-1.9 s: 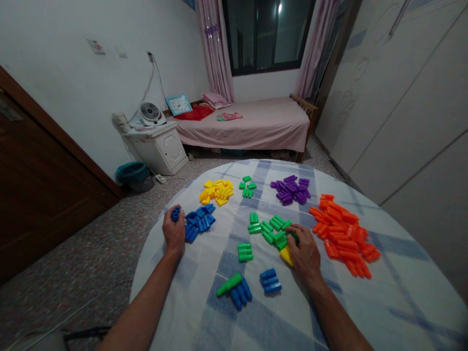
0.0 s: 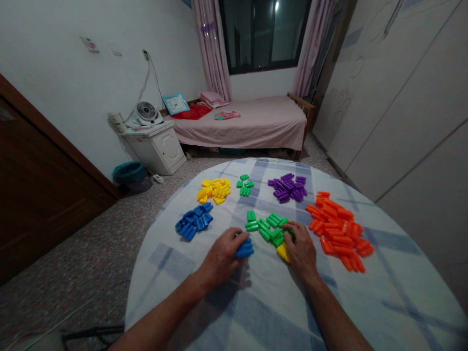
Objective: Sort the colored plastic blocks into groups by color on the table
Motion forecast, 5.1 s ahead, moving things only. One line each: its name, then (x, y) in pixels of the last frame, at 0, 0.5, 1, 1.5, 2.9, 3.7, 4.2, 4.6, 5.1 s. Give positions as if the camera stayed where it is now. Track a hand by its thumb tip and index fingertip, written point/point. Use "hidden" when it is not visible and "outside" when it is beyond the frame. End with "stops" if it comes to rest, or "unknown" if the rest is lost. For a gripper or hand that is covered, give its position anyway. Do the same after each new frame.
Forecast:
blue three-tube block: (246, 250) (195, 226) (196, 243) stops
yellow plastic block: (282, 253) (282, 253) (282, 253) (282, 253) (282, 253) (256, 224) (208, 206) stops
left hand: (239, 255)/(250, 236) (201, 227)/(197, 210) (216, 216)/(215, 211) (207, 221)/(206, 217) (235, 258)/(241, 245) (254, 228)/(256, 226) (221, 228)/(222, 216) (241, 257)/(239, 237) (215, 213)/(215, 211)

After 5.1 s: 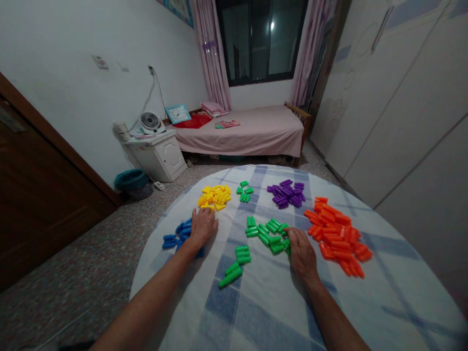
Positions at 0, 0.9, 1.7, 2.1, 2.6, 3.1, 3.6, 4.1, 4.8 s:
long green block: (231, 275) (231, 258) (237, 231) (245, 197) hidden hidden hidden hidden hidden
green three-tube block: (243, 254) (245, 254) (241, 227) (249, 201) hidden hidden hidden hidden hidden
green ridged block: (252, 232) (252, 232) (252, 232) (252, 232) (253, 230) (253, 206) (252, 209) (252, 209) hidden
green tube block: (273, 226) (273, 226) (273, 226) (273, 226) (273, 226) (273, 226) (273, 226) (276, 226) (256, 206)
green double-tube block: hidden (278, 248) (278, 248) (278, 248) (278, 248) (278, 248) (278, 248) (278, 248) (288, 240)
left hand: (216, 219)/(216, 217) (231, 262)/(236, 258) (245, 233)/(240, 226) (250, 201)/(244, 192) (255, 238)/(256, 220) (255, 212)/(255, 204) (266, 239)/(272, 228) (276, 234)/(282, 228) (293, 257)/(294, 230)
right hand: (292, 234)/(282, 232) (292, 233)/(283, 233) (287, 234)/(282, 232) (287, 234)/(282, 232) (286, 235)/(281, 232) (287, 235)/(281, 232) (291, 233)/(285, 231) (298, 231)/(291, 228) (307, 231)/(301, 224)

